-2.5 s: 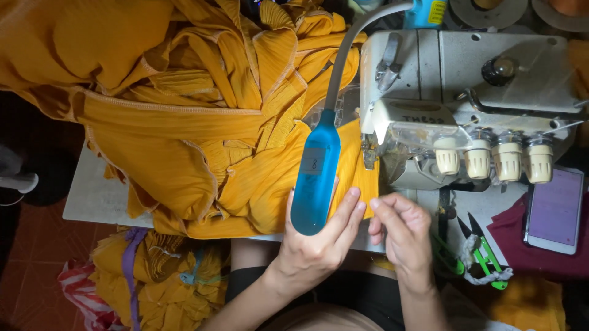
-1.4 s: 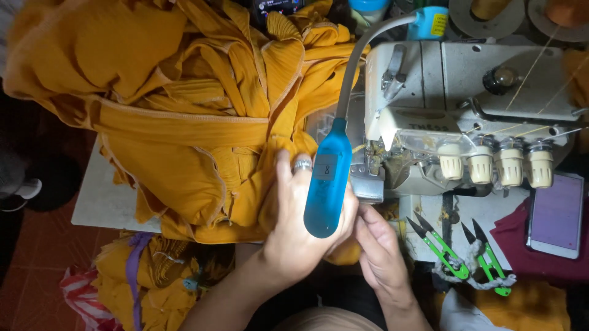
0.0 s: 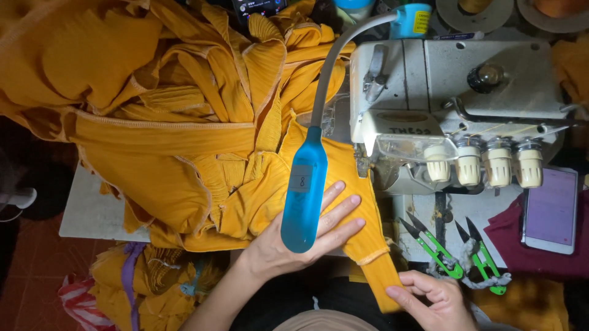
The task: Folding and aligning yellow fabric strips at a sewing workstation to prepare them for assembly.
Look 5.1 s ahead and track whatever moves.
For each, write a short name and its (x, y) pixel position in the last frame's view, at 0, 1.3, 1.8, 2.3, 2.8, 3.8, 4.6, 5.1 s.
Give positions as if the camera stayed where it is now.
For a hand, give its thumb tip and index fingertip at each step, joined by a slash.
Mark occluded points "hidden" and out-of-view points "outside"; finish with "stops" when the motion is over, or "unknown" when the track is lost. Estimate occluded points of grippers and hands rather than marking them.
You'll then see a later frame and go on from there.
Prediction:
yellow fabric piece with long strap: (345, 188) (357, 199) (357, 245) (353, 265) (354, 258) (357, 232) (351, 201) (294, 108)
left hand: (344, 228)/(360, 218) (320, 249)/(322, 235) outside outside outside (356, 231)/(344, 189) (352, 242)/(350, 208) (349, 203)/(343, 139)
right hand: (390, 292)/(385, 287) (334, 291)/(332, 276) outside outside outside outside/(344, 324) (350, 268)/(365, 235) (361, 206)/(357, 188)

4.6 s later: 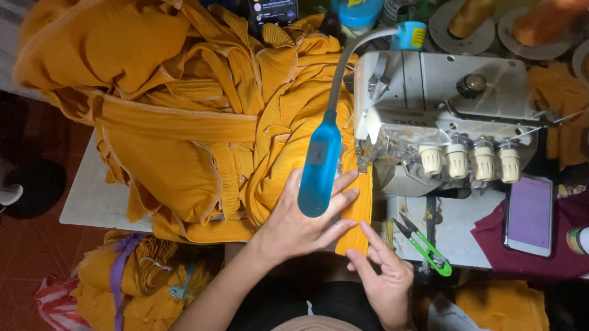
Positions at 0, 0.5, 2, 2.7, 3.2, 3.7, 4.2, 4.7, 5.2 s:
yellow fabric piece with long strap: (353, 188) (306, 103) hidden hidden hidden hidden hidden hidden hidden
yellow fabric piece with long strap: hidden hidden hidden hidden hidden outside outside (311, 319) (284, 306)
left hand: (354, 222)/(354, 191) (352, 189)/(348, 132) (285, 302)/(296, 289) (389, 320)/(395, 316) (392, 323)/(399, 320) outside (301, 327)/(294, 328) outside outside/(346, 291)
right hand: (349, 253)/(364, 223) (363, 194)/(359, 178) outside outside outside outside outside outside (390, 272)/(390, 254)

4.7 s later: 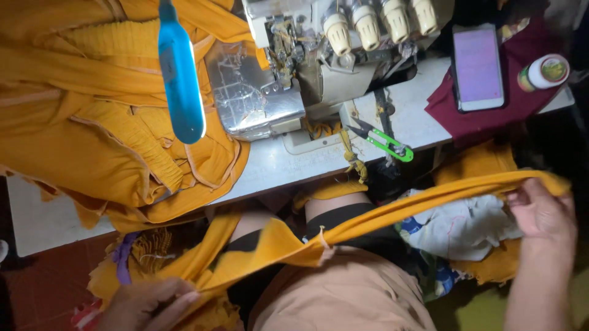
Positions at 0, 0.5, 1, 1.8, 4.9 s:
yellow fabric piece with long strap: (290, 248) (252, 247) (209, 283) (226, 282) (317, 175)
left hand: (197, 295)/(195, 308) (292, 258)/(285, 211) (281, 231)/(291, 200) (224, 221)/(242, 198) (266, 127)/(253, 142)
right hand: (531, 184)/(531, 178) (338, 178)/(335, 162) (285, 220)/(292, 227) (246, 224)/(245, 210) (323, 217)/(323, 213)

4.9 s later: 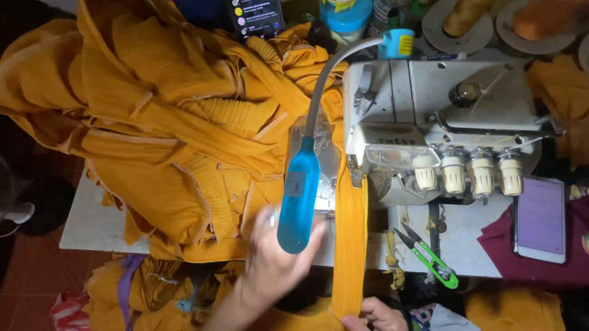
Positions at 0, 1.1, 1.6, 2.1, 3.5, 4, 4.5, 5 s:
yellow fabric piece with long strap: (348, 267) (340, 250) (342, 256) (334, 228) (282, 181) (261, 205) (307, 228) (303, 204)
left hand: (326, 227)/(310, 236) (317, 245)/(299, 256) (291, 272)/(290, 262) (274, 205)/(286, 197) (313, 183)/(319, 156) (347, 268)/(308, 254) (278, 194)/(282, 208) (342, 289)/(336, 285)
right hand: (343, 315)/(343, 310) (357, 265)/(365, 251) (384, 292)/(397, 267) (361, 248)/(363, 234) (327, 233)/(336, 228) (348, 248)/(339, 233) (327, 247)/(331, 235) (472, 264)/(476, 257)

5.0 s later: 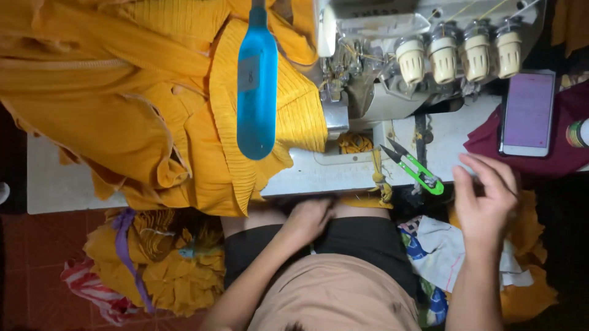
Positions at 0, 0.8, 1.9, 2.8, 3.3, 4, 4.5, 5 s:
yellow fabric strip with seam: (354, 201) (361, 191) (367, 181) (369, 175) (312, 252) (303, 216) (321, 234) (215, 243)
green thread snips: (413, 167) (415, 175) (403, 180) (391, 180) (420, 157) (417, 168) stops
left hand: (332, 213)/(326, 211) (331, 215)/(351, 176) (365, 177)/(377, 139) (371, 181)/(382, 147) (274, 265)/(295, 248) (285, 169)/(297, 147) (280, 227)/(306, 163) (52, 269)/(65, 266)
right hand: (459, 165)/(463, 156) (417, 173)/(422, 172) (387, 184)/(395, 157) (383, 180)/(387, 165) (406, 158)/(424, 138) (318, 219)/(314, 202) (345, 220)/(329, 228) (433, 200)/(426, 186)

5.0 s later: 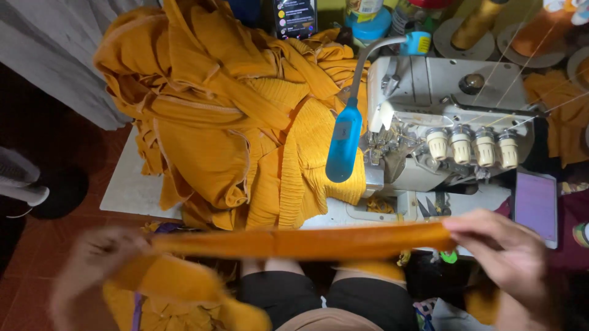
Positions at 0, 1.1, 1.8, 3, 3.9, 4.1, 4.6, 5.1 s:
yellow fabric strip with seam: (276, 244) (357, 192) (355, 202) (360, 212) (351, 191) (355, 193) (363, 201) (363, 203)
blue gooseneck lamp: (343, 143) (337, 125) (293, 77) stops
left hand: (137, 244)/(146, 244) (354, 140)/(349, 101) (354, 199)/(353, 189) (352, 205)/(363, 196) (336, 186)/(338, 169) (350, 187)/(354, 180) (351, 200)/(362, 188) (355, 198)/(369, 187)
right hand: (454, 239)/(449, 226) (364, 181)/(361, 175) (362, 190)/(362, 185) (370, 206)/(365, 199) (367, 189)/(370, 184) (370, 196)/(377, 164) (369, 199)/(359, 195) (364, 211)/(364, 201)

